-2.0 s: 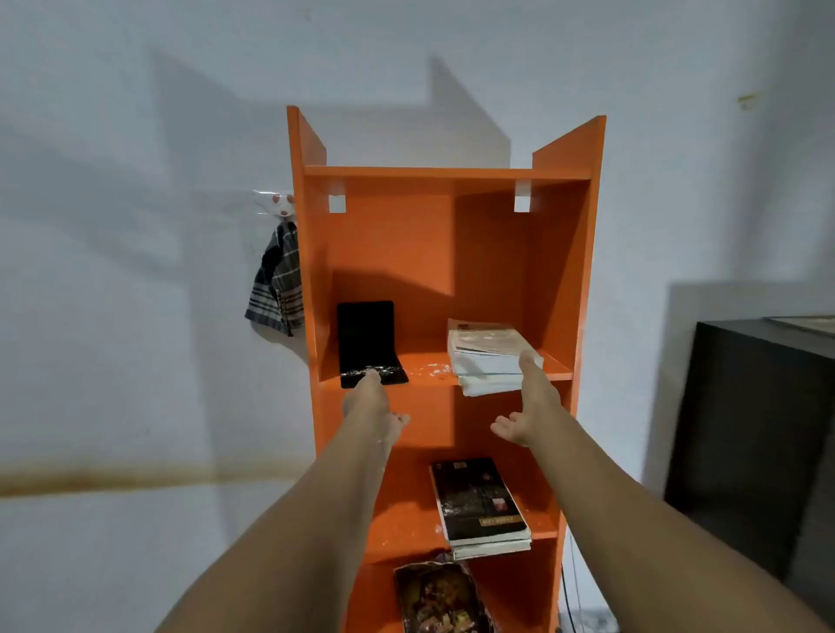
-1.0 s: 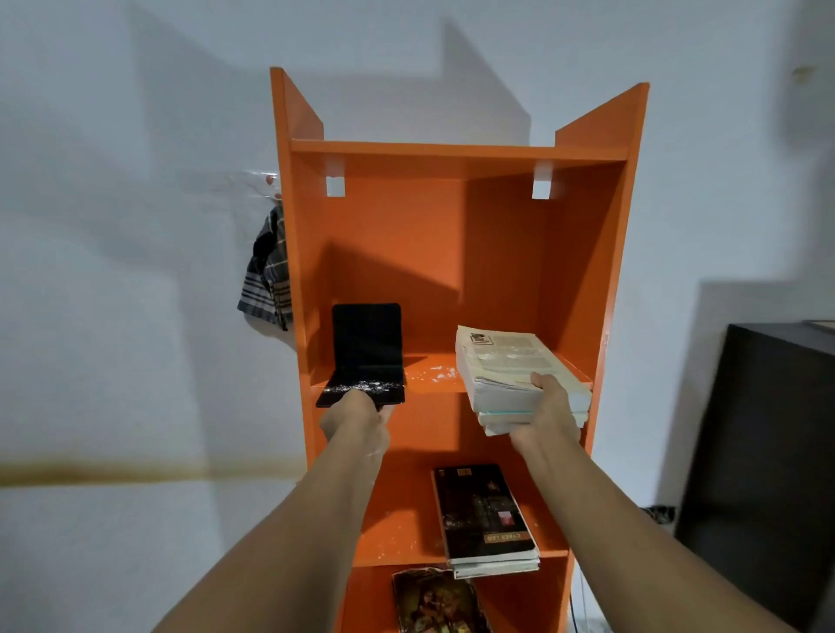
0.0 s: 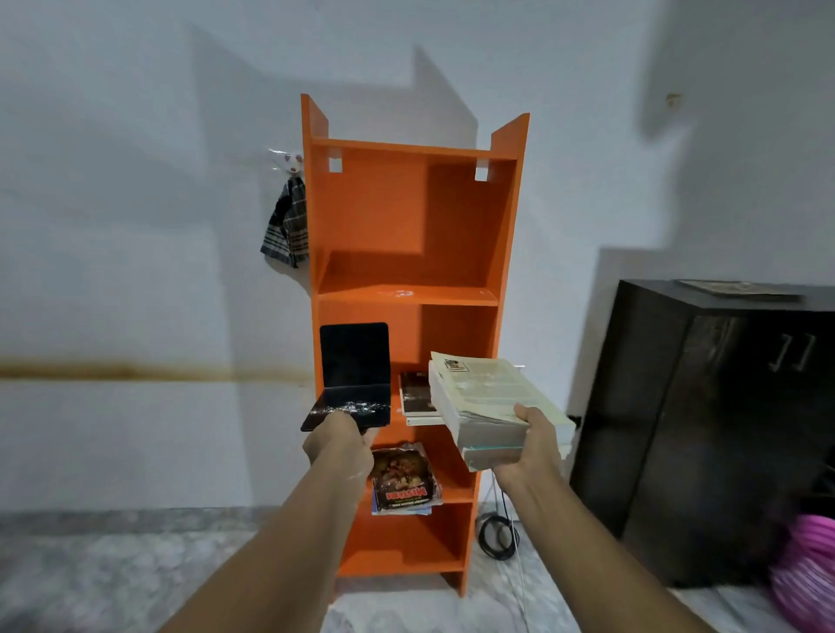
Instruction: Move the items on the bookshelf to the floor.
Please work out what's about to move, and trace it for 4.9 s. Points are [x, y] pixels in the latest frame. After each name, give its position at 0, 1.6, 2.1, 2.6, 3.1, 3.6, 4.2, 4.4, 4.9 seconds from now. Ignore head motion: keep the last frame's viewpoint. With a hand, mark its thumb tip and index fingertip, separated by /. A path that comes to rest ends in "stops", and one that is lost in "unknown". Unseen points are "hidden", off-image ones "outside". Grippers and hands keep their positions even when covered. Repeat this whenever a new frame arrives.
black metal bookend: [354, 378] outside outside stops
stack of cream-covered books: [496, 407] outside outside outside outside stops
stack of worn colorful magazines: [403, 478] [403, 478] [403, 478] [403, 478] [403, 478] [403, 478] [403, 478] [411, 481] [443, 459]
left hand: [354, 418]/[338, 423] outside outside outside outside [355, 559]/[359, 571] [387, 466]/[392, 473] [395, 449]/[403, 456] [425, 406]/[420, 414]
right hand: [505, 405]/[518, 416] outside outside outside outside [411, 566]/[411, 580] [400, 498]/[404, 507] [406, 498]/[403, 505] [430, 481]/[429, 479]

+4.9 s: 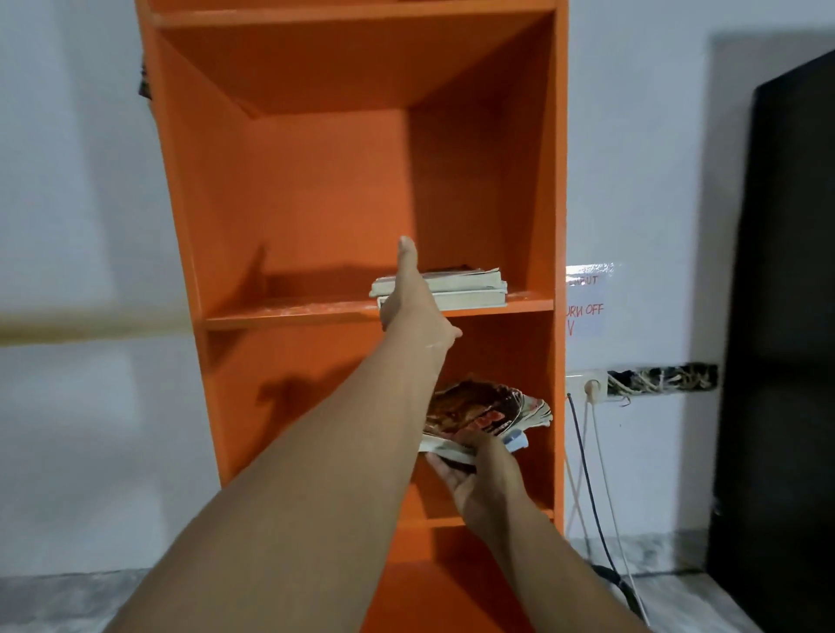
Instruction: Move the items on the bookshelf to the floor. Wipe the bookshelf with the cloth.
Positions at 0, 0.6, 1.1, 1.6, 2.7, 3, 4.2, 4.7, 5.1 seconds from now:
stack of black-covered books: [446, 288] [416, 295] [353, 325] [326, 567] outside outside hidden hidden hidden
stack of worn colorful magazines: [479, 418] [492, 421] [513, 488] outside outside outside outside hidden hidden
left hand: [411, 230]/[412, 290] [381, 280]/[375, 308] [298, 315]/[287, 349] [258, 599]/outside outside outside outside [177, 489]/[192, 484] outside
right hand: [449, 440]/[447, 436] [481, 449]/[482, 438] [491, 535]/[498, 529] outside outside outside outside [344, 522]/[354, 485] outside

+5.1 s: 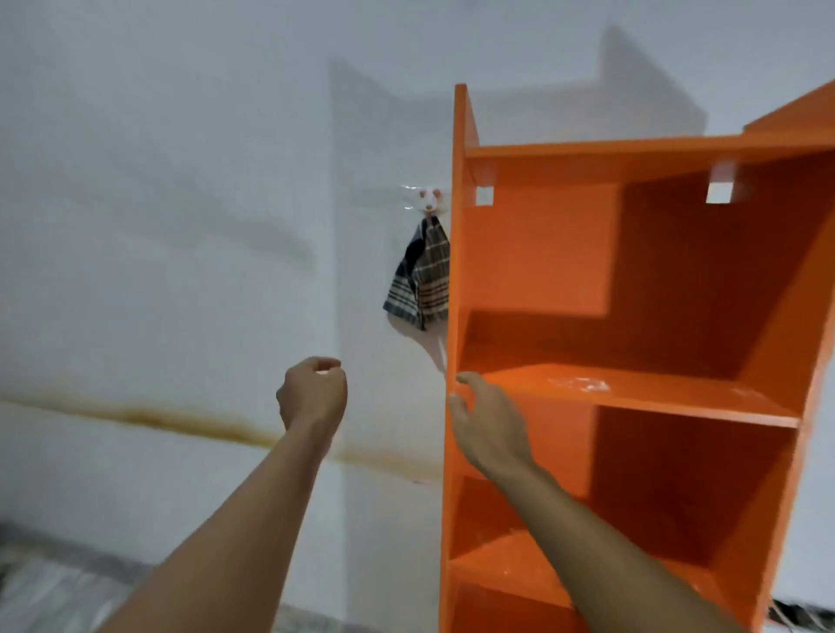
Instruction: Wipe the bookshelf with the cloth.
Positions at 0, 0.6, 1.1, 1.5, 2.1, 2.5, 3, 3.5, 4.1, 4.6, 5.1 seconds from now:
dark plaid cloth: [421, 277] [421, 277] [421, 277] [421, 277] [420, 272] [398, 224] [358, 270] [327, 317] [418, 349] [677, 355] [720, 362]
left hand: [332, 373]/[341, 361] [284, 266]/[296, 254] [357, 239]/[364, 230] [394, 240]/[394, 235] [403, 234]/[403, 242] [379, 197]/[382, 199] [347, 225]/[346, 227] [315, 250]/[318, 258] [412, 176]/[442, 163] [652, 171]/[653, 182] [699, 179]/[688, 194]
right hand: [452, 394]/[456, 373] [388, 278]/[394, 274] [414, 245]/[417, 240] [439, 230]/[438, 224] [438, 226]/[438, 229] [415, 202]/[415, 206] [373, 228]/[383, 232] [333, 264]/[350, 267] [487, 273]/[475, 258] [829, 197]/[799, 193] [834, 220]/[828, 226]

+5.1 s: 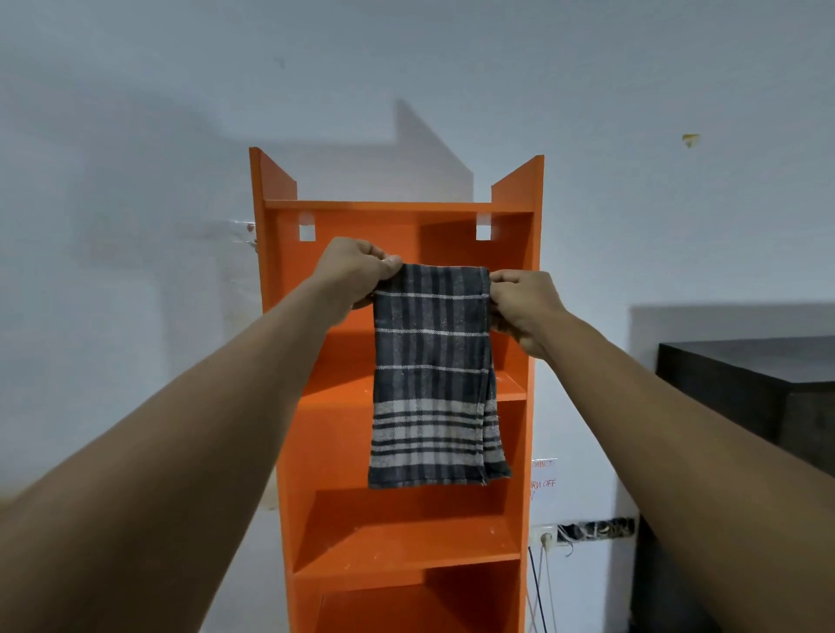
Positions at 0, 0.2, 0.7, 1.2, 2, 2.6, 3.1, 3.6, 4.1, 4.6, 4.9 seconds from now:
dark plaid cloth: [434, 375] [420, 350] [370, 339] [406, 346] [413, 320] [431, 334] [470, 325] [483, 331] [462, 344] [463, 371] [476, 390]
left hand: [399, 257]/[396, 266] [387, 246]/[385, 262] [356, 241]/[360, 262] [381, 278]/[378, 294] [398, 282]/[398, 288] [415, 316]/[415, 319] [447, 309]/[450, 304] [472, 314]/[474, 308] [443, 346]/[445, 350] [427, 373]/[432, 372] [430, 375]/[430, 378]
right hand: [471, 284]/[467, 288] [457, 281]/[449, 286] [402, 321]/[404, 323] [418, 295]/[412, 298] [425, 299]/[430, 304] [436, 344]/[439, 327] [477, 330]/[480, 311] [488, 349]/[486, 336] [478, 341]/[475, 337] [481, 369]/[466, 367] [496, 388]/[487, 385]

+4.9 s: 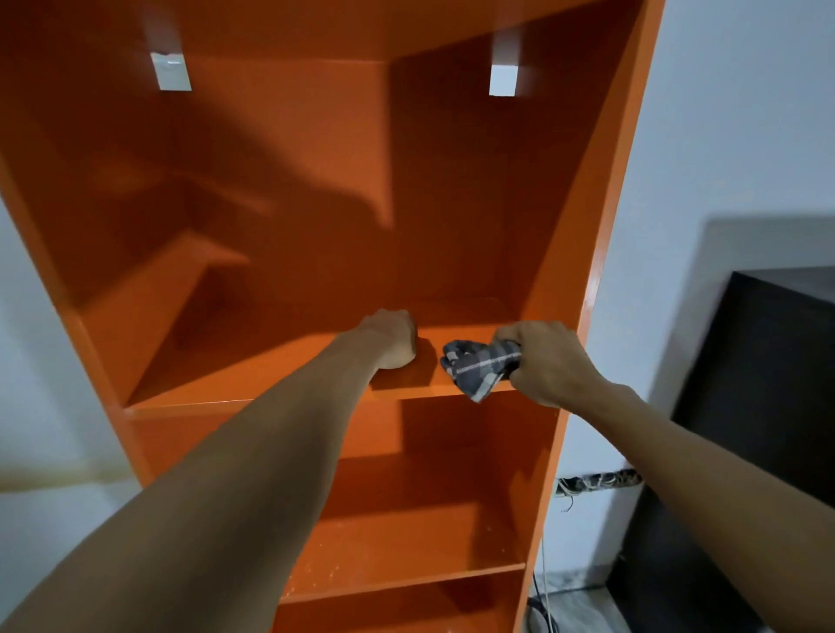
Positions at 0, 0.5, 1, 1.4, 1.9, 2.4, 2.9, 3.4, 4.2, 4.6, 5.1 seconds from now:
dark plaid cloth: [480, 365] [467, 327] [462, 320] [450, 383] [445, 336] [453, 317] [295, 361] [333, 341] [159, 391] [235, 333] [202, 351]
left hand: [405, 340]/[407, 341] [404, 341]/[411, 341] [404, 342]/[410, 353] [411, 347]/[418, 355] [318, 340]/[325, 324] [283, 353]/[285, 347] [252, 345]/[266, 355] [184, 347]/[188, 342] [79, 298]/[39, 253] [86, 312]/[88, 318] [90, 308]/[89, 314]
right hand: [518, 370]/[503, 366] [487, 341]/[471, 317] [496, 347]/[473, 311] [491, 402]/[465, 377] [428, 349]/[438, 337] [441, 325]/[449, 317] [298, 378]/[293, 367] [322, 359]/[341, 339] [163, 397]/[164, 397] [225, 352]/[244, 345] [206, 357]/[193, 351]

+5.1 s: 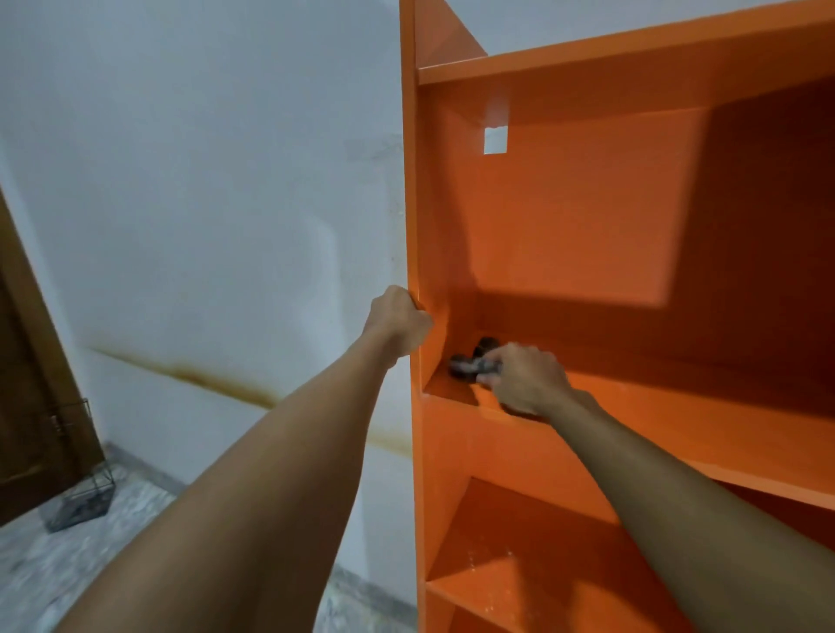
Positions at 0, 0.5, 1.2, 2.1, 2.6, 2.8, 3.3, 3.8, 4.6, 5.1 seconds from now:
dark plaid cloth: [478, 363] [556, 364] [466, 380] [564, 413] [816, 477] outside outside outside outside [705, 553]
left hand: [423, 315]/[425, 319] [415, 319]/[417, 312] [436, 353]/[448, 340] [447, 391]/[454, 400] [572, 434]/[601, 414] [666, 456]/[684, 440] [715, 471]/[719, 468] [714, 468]/[722, 462] [810, 435]/[802, 500] [608, 441]/[648, 474]
right hand: [481, 368]/[470, 361] [565, 372]/[552, 363] [438, 411]/[439, 379] [530, 431]/[546, 386] [773, 488]/[778, 426] outside outside outside outside [781, 591]/[765, 579]

